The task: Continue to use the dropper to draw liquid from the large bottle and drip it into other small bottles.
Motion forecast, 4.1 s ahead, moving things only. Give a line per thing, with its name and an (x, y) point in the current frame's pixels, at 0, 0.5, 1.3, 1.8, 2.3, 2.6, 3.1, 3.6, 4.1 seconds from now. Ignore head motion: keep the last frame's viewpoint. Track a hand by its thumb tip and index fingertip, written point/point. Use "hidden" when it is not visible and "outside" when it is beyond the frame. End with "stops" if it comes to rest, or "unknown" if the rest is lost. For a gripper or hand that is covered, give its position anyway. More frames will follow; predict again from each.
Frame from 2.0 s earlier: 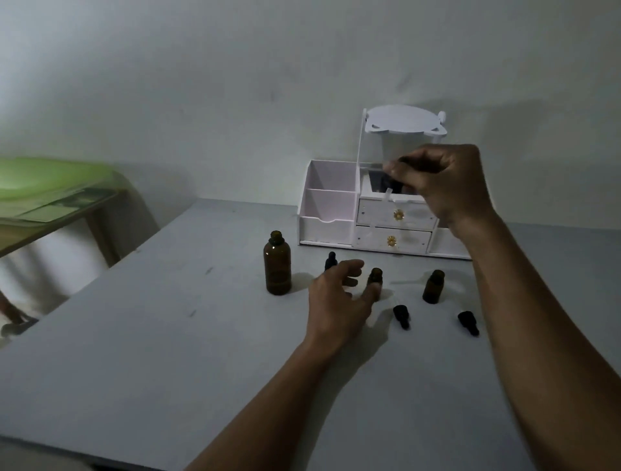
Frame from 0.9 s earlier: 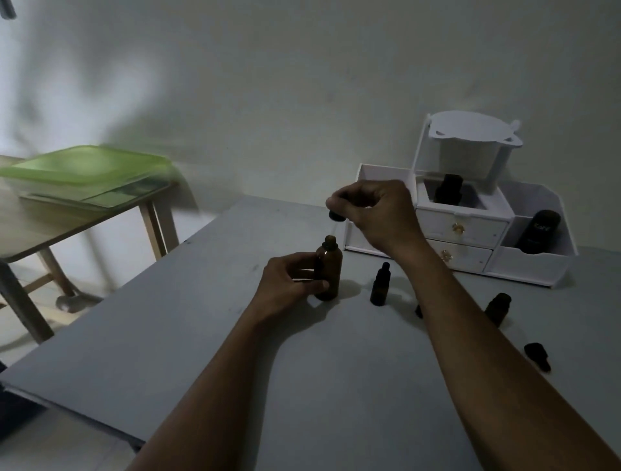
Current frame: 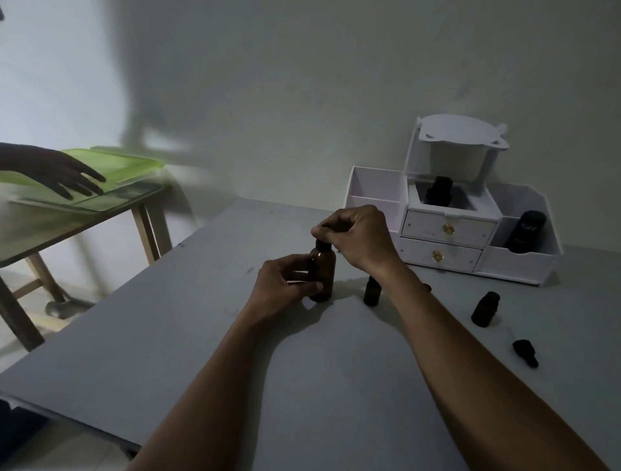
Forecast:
large black dropper cap with glass pipette: (323, 244) (380, 157) (453, 226) (445, 231) (444, 236) (443, 236) (444, 190) (359, 193) (328, 224)
left hand: (320, 285)/(317, 255) (318, 261)/(304, 237) (434, 311)/(413, 279) (426, 308)/(420, 287) (424, 308)/(419, 287) (423, 305)/(418, 284) (385, 285)/(376, 266) (329, 275)/(310, 245) (327, 280)/(316, 252)
right hand: (317, 229)/(319, 228) (379, 133)/(381, 136) (448, 209)/(448, 206) (438, 214)/(439, 211) (436, 220)/(439, 221) (437, 218)/(438, 219) (443, 173)/(446, 167) (360, 177)/(365, 174) (323, 213)/(328, 204)

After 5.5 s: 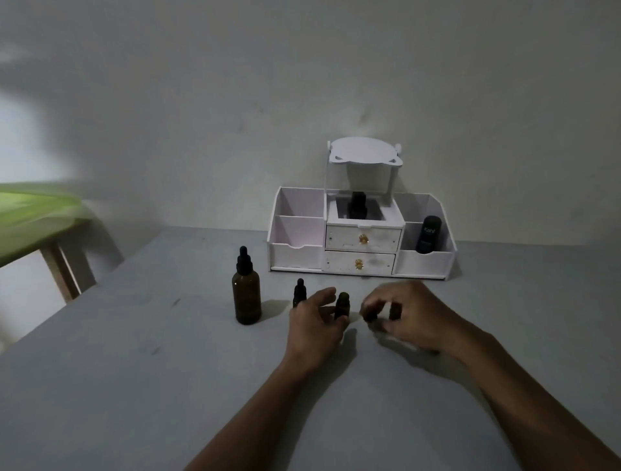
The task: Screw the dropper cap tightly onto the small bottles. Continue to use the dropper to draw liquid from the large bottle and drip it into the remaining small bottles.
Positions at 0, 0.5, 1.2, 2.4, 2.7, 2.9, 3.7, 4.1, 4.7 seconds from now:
small black dropper cap: (369, 315) (354, 274) (345, 292) (346, 298) (344, 295) stops
left hand: (345, 317)/(332, 283) (344, 317)/(342, 296) (346, 318)/(349, 300) (347, 317)/(349, 300) (342, 316)/(346, 300) (343, 316)/(345, 299) (237, 283)/(222, 268) (254, 306)/(246, 278) (253, 306)/(243, 278)
right hand: (368, 326)/(358, 316) (353, 273)/(354, 264) (345, 299)/(339, 278) (346, 296)/(340, 282) (341, 297)/(340, 280) (343, 298)/(340, 283) (269, 246)/(270, 236) (236, 255)/(243, 248) (238, 253)/(241, 249)

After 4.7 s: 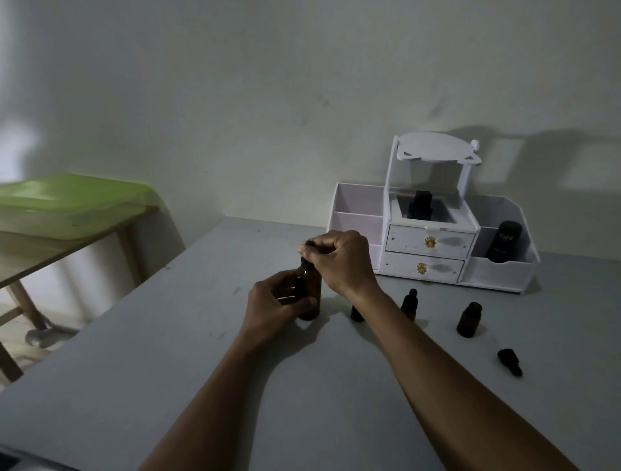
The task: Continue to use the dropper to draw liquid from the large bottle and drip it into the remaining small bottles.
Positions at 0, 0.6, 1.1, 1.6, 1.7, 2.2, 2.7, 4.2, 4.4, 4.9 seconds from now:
large black dropper cap with glass pipette: (308, 258) (381, 165) (528, 232) (509, 248) (508, 246) (500, 255) (496, 255) (332, 214) stops
left hand: (314, 301)/(304, 272) (341, 282)/(335, 267) (486, 333)/(455, 292) (474, 327)/(468, 304) (472, 327)/(467, 304) (473, 326)/(465, 304) (469, 324)/(462, 300) (308, 301)/(302, 273) stops
right hand: (303, 245)/(305, 242) (382, 142)/(379, 141) (521, 212)/(528, 209) (504, 230)/(504, 227) (503, 230)/(502, 226) (494, 237)/(495, 235) (491, 237)/(491, 234) (330, 194)/(332, 190) stops

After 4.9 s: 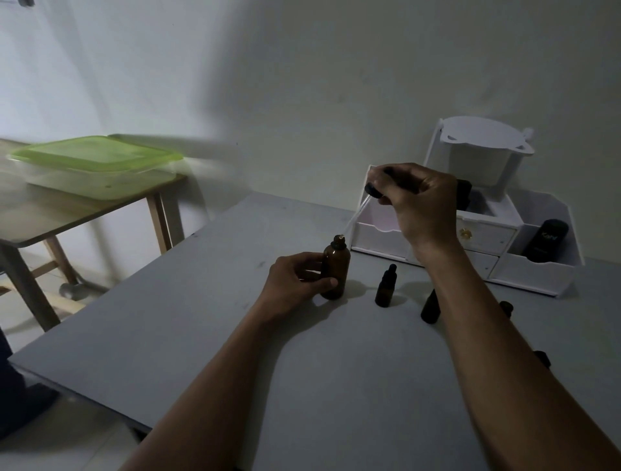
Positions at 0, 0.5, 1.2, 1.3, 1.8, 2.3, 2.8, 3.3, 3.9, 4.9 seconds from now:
large black dropper cap with glass pipette: (374, 191) (343, 231) (339, 241) (339, 242) (430, 139) (569, 247) (561, 259) (540, 268) (559, 254) (379, 195)
left hand: (332, 282)/(330, 255) (333, 281)/(330, 254) (334, 280)/(329, 255) (333, 280)/(329, 256) (334, 262)/(322, 238) (510, 334)/(491, 303) (516, 328)/(499, 299) (502, 327)/(497, 304) (516, 331)/(489, 293) (336, 284)/(334, 255)
right hand: (373, 170)/(375, 168) (340, 218)/(339, 214) (334, 227)/(335, 225) (334, 226)/(335, 223) (440, 113)/(440, 110) (572, 225)/(578, 223) (562, 239)/(562, 236) (538, 246)/(539, 248) (558, 233)/(559, 232) (377, 177)/(380, 175)

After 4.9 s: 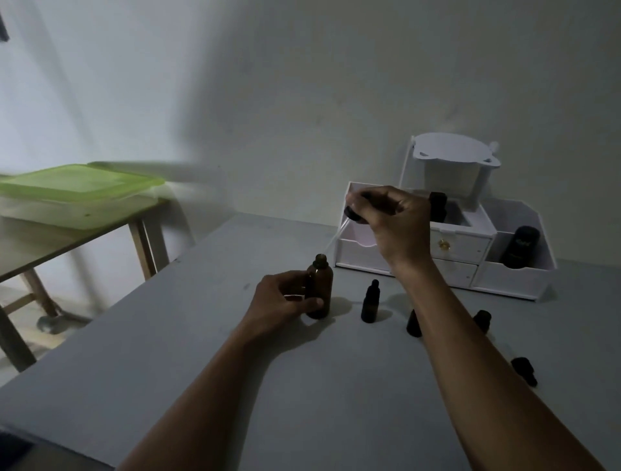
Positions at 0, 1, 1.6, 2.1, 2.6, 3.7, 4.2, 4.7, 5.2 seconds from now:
large black dropper cap with glass pipette: (353, 215) (319, 260) (363, 190) (525, 223) (527, 263) (510, 273) (499, 243) (362, 212) (328, 232)
left hand: (320, 303)/(316, 274) (318, 300)/(313, 275) (323, 291)/(309, 261) (477, 331)/(464, 301) (494, 335)/(465, 297) (480, 335)/(471, 307) (400, 318)/(392, 294) (324, 299)/(308, 261) (322, 299)/(312, 268)
right hand: (351, 197)/(353, 195) (313, 245)/(316, 246) (363, 168)/(364, 169) (528, 199)/(535, 197) (526, 242)/(530, 239) (508, 250)/(514, 252) (505, 217)/(509, 217) (364, 192)/(368, 190) (324, 215)/(328, 213)

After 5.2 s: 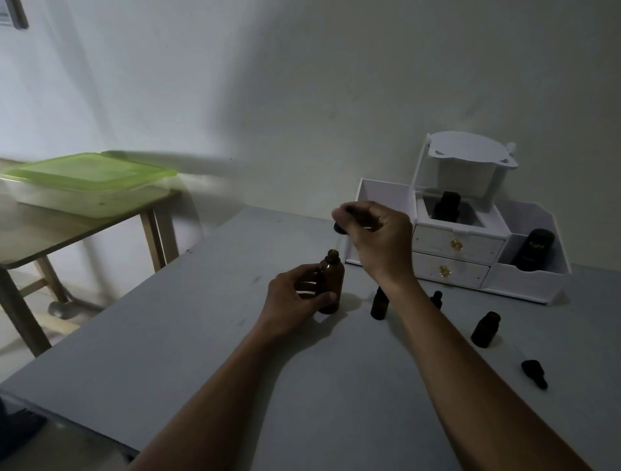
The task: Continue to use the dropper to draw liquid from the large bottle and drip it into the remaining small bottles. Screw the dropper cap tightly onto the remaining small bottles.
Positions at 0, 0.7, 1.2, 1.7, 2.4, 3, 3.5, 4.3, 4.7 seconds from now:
large black dropper cap with glass pipette: (342, 228) (332, 252) stops
small black dropper cap: (534, 372) (534, 372) (534, 372) (553, 327) (511, 302) (497, 315) (498, 313) (493, 315) (499, 314)
left hand: (332, 295)/(323, 263) (332, 290)/(315, 254) (478, 354)/(471, 329) (501, 337)/(475, 295) (493, 336)/(490, 315) (490, 336)/(496, 318) (489, 336)/(493, 318) (489, 337)/(496, 322) (502, 347)/(481, 308)
right hand: (338, 211)/(342, 209) (351, 235)/(359, 227) (536, 347)/(551, 335) (536, 331)/(552, 315) (496, 308)/(498, 293) (490, 317)/(490, 298) (488, 314)/(500, 303) (486, 315)/(490, 303) (493, 315)/(498, 295)

